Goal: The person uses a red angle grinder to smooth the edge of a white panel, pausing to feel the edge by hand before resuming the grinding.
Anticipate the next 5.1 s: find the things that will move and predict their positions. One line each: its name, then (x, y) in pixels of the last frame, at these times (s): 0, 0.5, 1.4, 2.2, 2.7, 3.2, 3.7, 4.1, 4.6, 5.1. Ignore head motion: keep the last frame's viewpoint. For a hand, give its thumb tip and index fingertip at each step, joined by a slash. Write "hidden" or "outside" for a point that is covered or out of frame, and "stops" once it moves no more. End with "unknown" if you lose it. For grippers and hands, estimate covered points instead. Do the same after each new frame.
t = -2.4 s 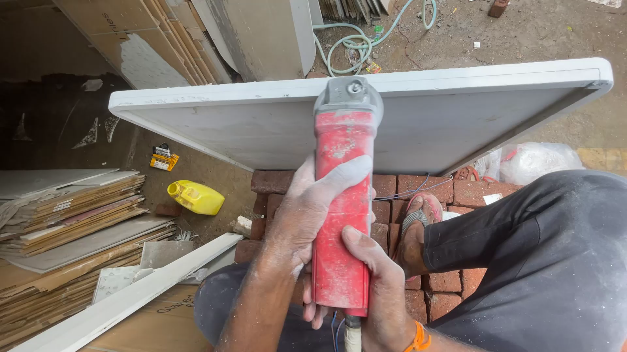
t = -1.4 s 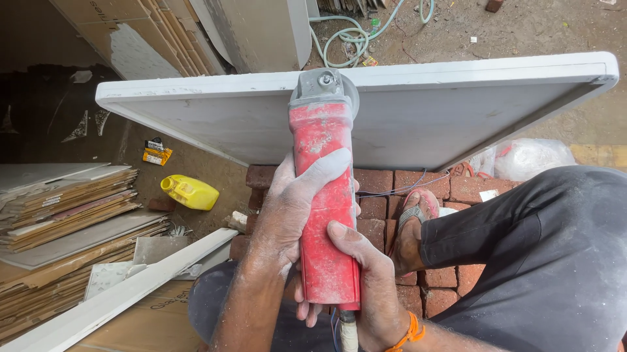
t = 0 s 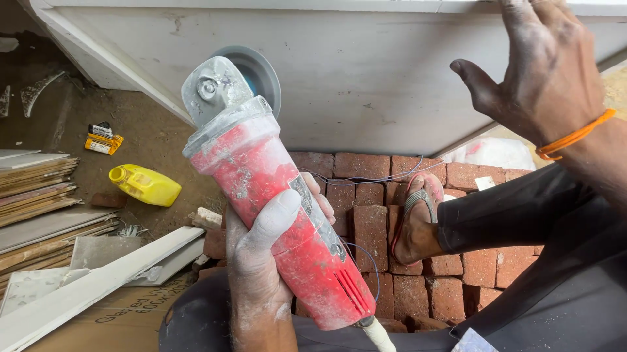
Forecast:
red angle grinder: (274, 200) (241, 206) (240, 210) (341, 159) (354, 138) (343, 136) (349, 137) (347, 138) (350, 137) (341, 135)
left hand: (287, 201)/(287, 169) (255, 205)/(246, 172) (252, 209)/(243, 174) (365, 144)/(351, 123) (383, 102)/(360, 91) (370, 93)/(350, 88) (381, 99)/(359, 95) (382, 100)/(362, 98) (387, 100)/(366, 101) (372, 98)/(352, 99)
right hand: (461, 65)/outside (356, 58)/outside (387, 56)/outside (384, 224)/(323, 237) (370, 185)/(326, 223) (357, 176)/(311, 218) (363, 183)/(308, 217) (363, 177)/(307, 211) (365, 175)/(304, 209) (356, 171)/(297, 209)

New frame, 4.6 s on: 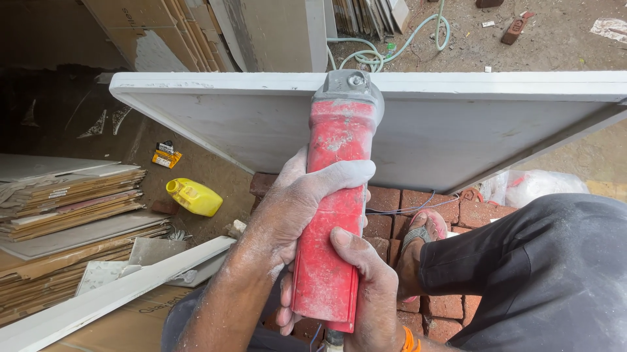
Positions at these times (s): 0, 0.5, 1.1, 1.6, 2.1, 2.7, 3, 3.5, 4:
red angle grinder: (336, 194) (328, 191) (331, 192) (333, 192) (330, 193) (394, 210) (317, 198) (322, 196) (356, 204)
left hand: (364, 168)/(356, 160) (353, 164)/(344, 156) (358, 164)/(349, 158) (359, 160)/(354, 158) (352, 164)/(348, 163) (407, 184)/(403, 164) (320, 163)/(325, 158) (327, 161)/(335, 162) (371, 166)/(373, 165)
right hand: (347, 229)/(293, 253) (340, 225)/(287, 252) (345, 225)/(291, 251) (345, 221)/(296, 248) (343, 221)/(299, 246) (421, 259)/(361, 254) (337, 232)/(295, 265) (335, 228)/(296, 256) (368, 235)/(314, 254)

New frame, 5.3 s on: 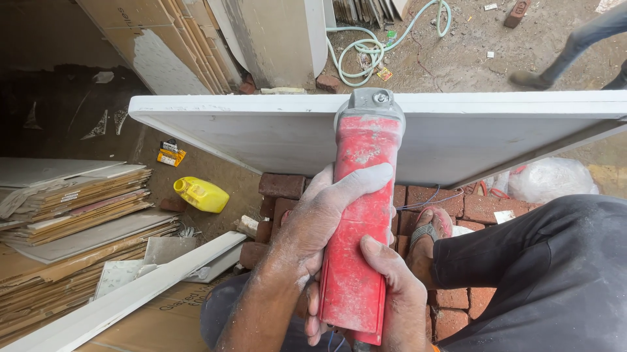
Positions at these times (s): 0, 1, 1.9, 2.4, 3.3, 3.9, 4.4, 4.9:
red angle grinder: (362, 207) (430, 223) (360, 213) (345, 210) (346, 212) (350, 212) (358, 207) (443, 218)
left hand: (378, 172)/(380, 175) (459, 194)/(457, 189) (379, 188)/(377, 179) (363, 184)/(363, 181) (367, 185)/(365, 183) (363, 184)/(363, 183) (377, 179)/(377, 176) (475, 186)/(476, 182)
right hand: (376, 238)/(321, 260) (457, 269)/(394, 265) (376, 254)/(322, 266) (364, 246)/(312, 265) (368, 250)/(316, 268) (366, 249)/(317, 273) (383, 240)/(330, 257) (467, 257)/(408, 257)

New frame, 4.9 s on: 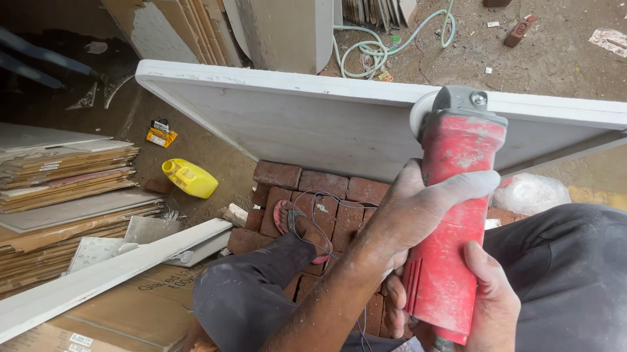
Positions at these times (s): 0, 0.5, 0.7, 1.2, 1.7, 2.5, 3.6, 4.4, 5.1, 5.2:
red angle grinder: (453, 210) (457, 209) (445, 201) (431, 197) (344, 192) (362, 191) (345, 195) (371, 196) (354, 194) (372, 197)
left hand: (488, 178)/(485, 177) (486, 176)/(467, 171) (459, 165)/(441, 164) (447, 163)/(423, 170) (354, 157)/(360, 155) (379, 152)/(381, 161) (354, 158)/(358, 169) (390, 167)/(389, 168) (366, 161)/(368, 168) (388, 165)/(386, 170)
right hand: (475, 248)/(414, 248) (489, 240)/(424, 235) (486, 232)/(426, 234) (472, 230)/(392, 262) (368, 218)/(323, 239) (378, 215)/(325, 239) (361, 223)/(314, 255) (384, 229)/(330, 247) (370, 228)/(321, 251) (386, 232)/(332, 251)

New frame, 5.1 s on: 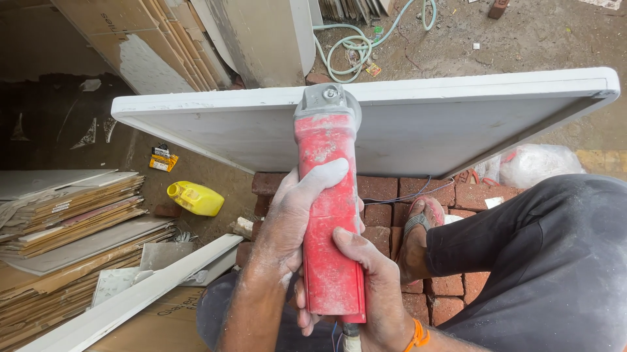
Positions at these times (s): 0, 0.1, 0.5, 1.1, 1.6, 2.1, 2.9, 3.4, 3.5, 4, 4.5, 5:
red angle grinder: (330, 198) (348, 199) (340, 198) (365, 201) (269, 187) (207, 207) (200, 230) (206, 229) (207, 228) (212, 229) (218, 230) (220, 228)
left hand: (335, 165)/(343, 170) (357, 166)/(361, 170) (348, 166)/(353, 165) (376, 167)/(377, 166) (268, 160)/(284, 170) (194, 205)/(224, 192) (184, 228)/(213, 207) (190, 228)/(220, 211) (190, 227)/(219, 210) (195, 227)/(223, 208) (202, 225)/(234, 214) (205, 226)/(235, 210)
right hand: (349, 230)/(306, 258) (365, 232)/(317, 257) (360, 231)/(313, 255) (382, 237)/(330, 254) (282, 211)/(255, 246) (387, 142)/(427, 71) (372, 118)/(384, 61) (352, 116)/(364, 58) (316, 123)/(317, 62) (449, 106)/(470, 47) (573, 93)/outside (372, 122)/(385, 53)

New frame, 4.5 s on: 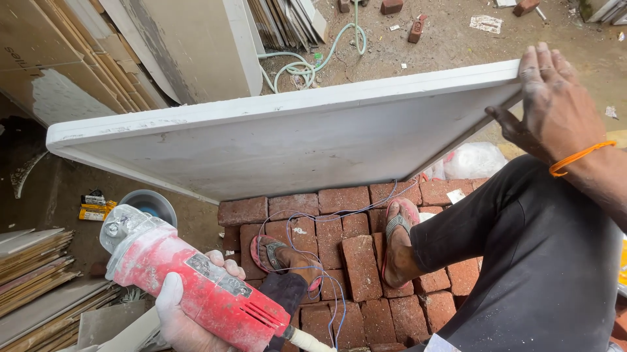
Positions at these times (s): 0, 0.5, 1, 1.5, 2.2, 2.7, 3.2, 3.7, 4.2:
red angle grinder: (188, 279) (190, 277) (199, 269) (327, 235) (409, 200) (419, 196) (424, 197) (427, 200) (352, 209)
left hand: (170, 277)/(204, 257) (174, 277)/(206, 254) (187, 267)/(219, 251) (333, 226)/(334, 209) (430, 169)/(416, 157) (441, 165)/(428, 156) (447, 165)/(433, 154) (448, 167)/(433, 158) (360, 173)/(356, 166)
right hand: (495, 107)/(546, 49) (336, 146)/(341, 83) (474, 121)/(507, 60) (379, 288)/(346, 278) (421, 240)/(376, 271) (430, 241)/(379, 247) (437, 237)/(388, 254) (445, 238)/(390, 249) (375, 233)/(342, 245)

